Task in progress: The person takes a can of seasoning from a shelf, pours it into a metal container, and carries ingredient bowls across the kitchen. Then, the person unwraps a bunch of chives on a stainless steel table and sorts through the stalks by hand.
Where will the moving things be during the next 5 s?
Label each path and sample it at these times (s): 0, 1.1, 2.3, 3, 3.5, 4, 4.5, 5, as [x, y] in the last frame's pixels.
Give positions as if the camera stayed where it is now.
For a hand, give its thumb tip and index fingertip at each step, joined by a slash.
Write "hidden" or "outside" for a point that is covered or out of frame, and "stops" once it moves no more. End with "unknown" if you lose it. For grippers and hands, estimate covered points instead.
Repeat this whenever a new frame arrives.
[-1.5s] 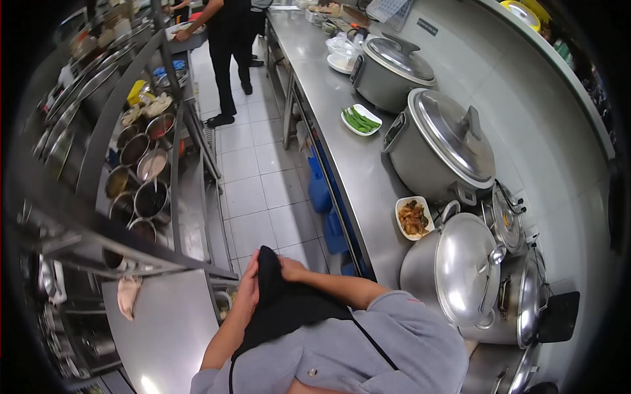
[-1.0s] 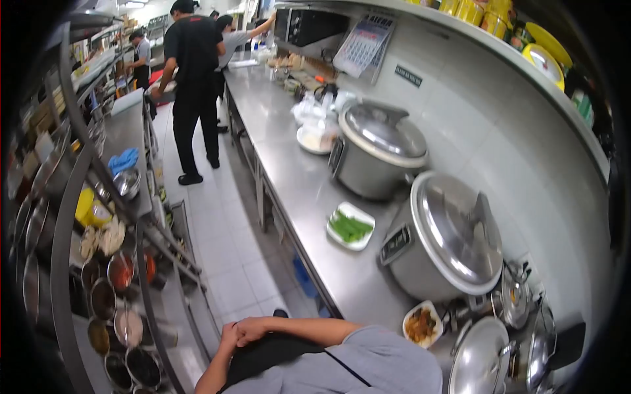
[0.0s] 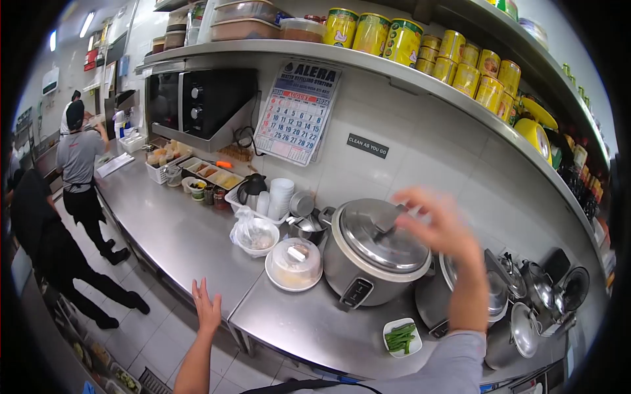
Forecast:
yellow and green seasoning can: [402, 43] [396, 37] [383, 369] outside outside hidden hidden hidden
yellow plastic lid: [407, 23] [403, 17] [422, 347] outside outside hidden hidden hidden
left hand: [218, 296]/[202, 279] [215, 282]/[208, 269] [365, 362]/[388, 318] outside/[495, 392] outside unknown
right hand: [402, 218]/[398, 198] [384, 26]/[417, 16] [384, 368]/[466, 355] outside outside unknown

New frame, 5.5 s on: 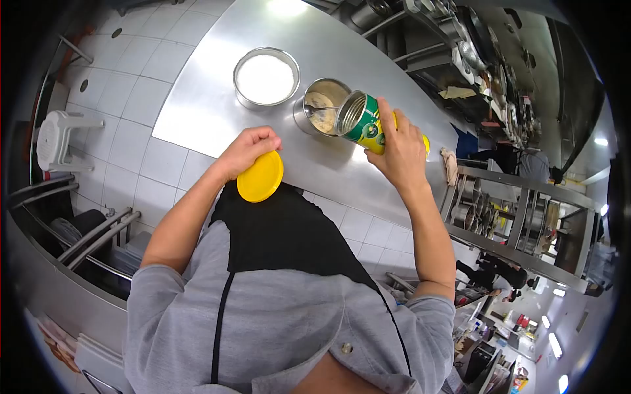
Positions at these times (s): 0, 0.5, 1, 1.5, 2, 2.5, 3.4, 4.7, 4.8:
yellow and green seasoning can: [377, 125] [384, 115] [387, 117] [391, 120] [395, 120] [395, 125] [398, 126] [401, 142] [409, 151]
yellow plastic lid: [260, 176] [257, 176] [258, 177] [260, 179] [266, 184] [270, 181] [270, 162] [274, 151] [279, 155]
left hand: [279, 140]/[277, 150] [276, 138]/[275, 149] [274, 139]/[271, 157] [272, 139]/[271, 157] [282, 167]/[285, 161] [284, 203]/[293, 156] [284, 163]/[295, 134] [270, 120]/[293, 126] [279, 123]/[300, 130]
right hand: [376, 147]/[381, 99] [386, 124]/[364, 88] [384, 120]/[360, 91] [387, 124]/[365, 96] [391, 124]/[368, 96] [391, 129]/[368, 102] [391, 128]/[374, 102] [378, 154]/[423, 137] [388, 156]/[422, 149]

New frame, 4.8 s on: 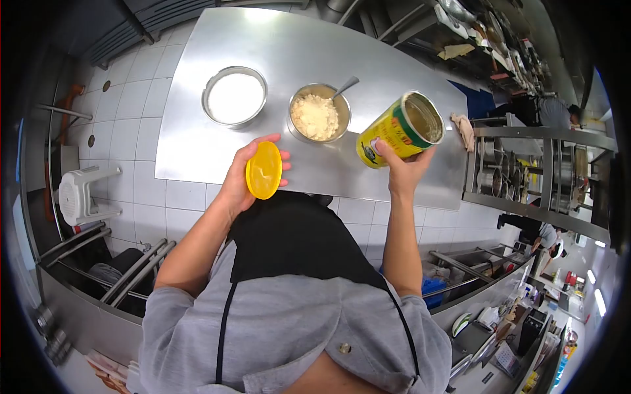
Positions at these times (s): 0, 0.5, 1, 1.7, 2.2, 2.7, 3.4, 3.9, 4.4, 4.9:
yellow and green seasoning can: [399, 130] [416, 148] [429, 161] [422, 172] [418, 180] [428, 174] [431, 161] stops
yellow plastic lid: [263, 169] [391, 172] [491, 153] [468, 162] [468, 181] [489, 182] [285, 164] stops
metal spoon: [343, 89] [343, 89] [343, 89] [343, 89] [343, 89] [343, 89] [337, 87] [348, 119] [341, 118] [357, 88]
left hand: [253, 140]/[281, 138] [380, 152]/[372, 130] [479, 148]/[467, 115] [458, 179]/[452, 168] [454, 187]/[454, 162] [476, 174]/[475, 154] [306, 151]/[282, 100] [313, 142]/[296, 79] [312, 143]/[302, 89] [315, 144]/[303, 91]
right hand: [380, 141]/[417, 123] [393, 162]/[422, 143] [414, 181]/[439, 153] [412, 170]/[431, 156] [402, 177]/[416, 159] [411, 174]/[433, 153] [331, 79]/[329, 82] [344, 118]/[343, 115] [333, 114]/[331, 109] [374, 143]/[392, 131]

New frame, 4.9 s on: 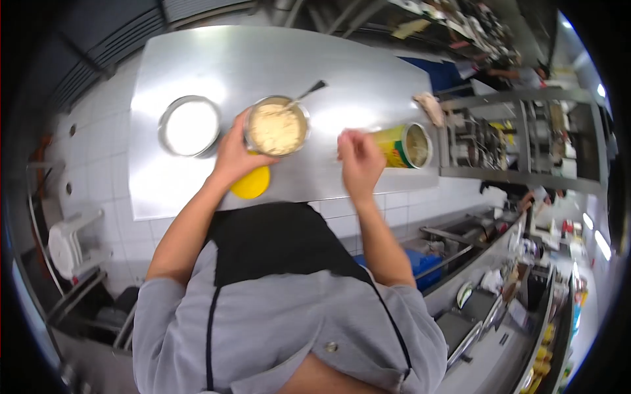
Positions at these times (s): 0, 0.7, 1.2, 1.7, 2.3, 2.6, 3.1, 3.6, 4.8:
yellow and green seasoning can: [402, 147] [353, 135] [345, 124] [346, 122] [346, 123] [350, 122] [354, 122] [347, 131] [458, 207]
yellow plastic lid: [250, 181] [250, 181] [250, 181] [250, 181] [250, 181] [250, 181] [250, 181] [250, 181] [428, 237]
metal container of tan seasoning powder: [276, 126] [283, 126] [286, 132] [287, 132] [289, 131] [288, 129] [292, 126] [288, 128] [283, 129]
metal spoon: [308, 93] [307, 91] [329, 95] [333, 95] [337, 94] [340, 94] [338, 95] [336, 97] [332, 107]
left hand: [276, 157]/[254, 107] [287, 157]/[259, 106] [289, 160]/[266, 110] [289, 161]/[265, 110] [292, 162]/[269, 110] [291, 157]/[267, 108] [294, 156]/[273, 105] [291, 159]/[270, 105] [408, 249]/[406, 226]
right hand: [336, 144]/[352, 127] [360, 160]/[368, 116] [349, 128]/[313, 111] [350, 128]/[314, 113] [351, 132]/[316, 117] [353, 130]/[323, 115] [355, 129]/[326, 114] [349, 152]/[356, 113] [438, 204]/[473, 207]

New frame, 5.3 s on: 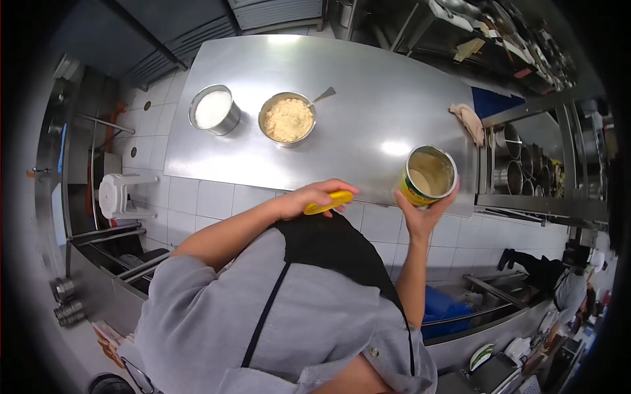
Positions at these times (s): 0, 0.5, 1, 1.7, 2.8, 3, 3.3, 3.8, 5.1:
yellow and green seasoning can: [427, 176] [397, 163] [397, 163] [397, 163] [397, 163] [397, 163] [397, 163] [397, 163] [356, 102]
yellow plastic lid: [328, 202] [242, 166] [250, 149] [249, 150] [262, 114] [253, 128] [245, 138] [246, 142] [271, 152]
metal container of tan seasoning powder: [287, 119] [287, 119] [292, 120] [290, 117] [301, 113] stops
metal spoon: [321, 97] [321, 97] [328, 93] [320, 88] [309, 73] [304, 83] [290, 106] [308, 81] [325, 78]
left hand: [332, 201]/[356, 192] [235, 150]/[258, 144] [258, 143]/[268, 111] [251, 144]/[271, 111] [275, 106]/[284, 88] [265, 119]/[270, 103] [257, 111]/[260, 120] [263, 121]/[275, 96] [302, 140]/[296, 92]
right hand: [400, 191]/[455, 176] [363, 180]/[401, 180] [318, 97]/[312, 92] [304, 83]/[300, 89] [318, 75]/[328, 69] [292, 83]/[301, 86] [287, 110]/[293, 108] [314, 153]/[332, 142] [351, 108]/[310, 85]

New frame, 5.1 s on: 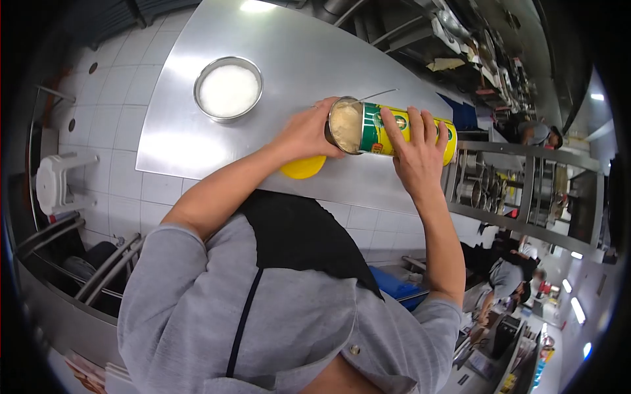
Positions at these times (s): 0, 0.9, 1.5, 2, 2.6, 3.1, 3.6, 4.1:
yellow and green seasoning can: [407, 134] [406, 125] [408, 121] [415, 121] [418, 120] [407, 133] [410, 160] [412, 150]
right hand: [407, 140]/[384, 110] [404, 131]/[378, 102] [407, 129]/[378, 101] [414, 130]/[386, 100] [417, 130]/[392, 102] [402, 153]/[431, 121] [390, 164]/[428, 162] [408, 167]/[441, 147]

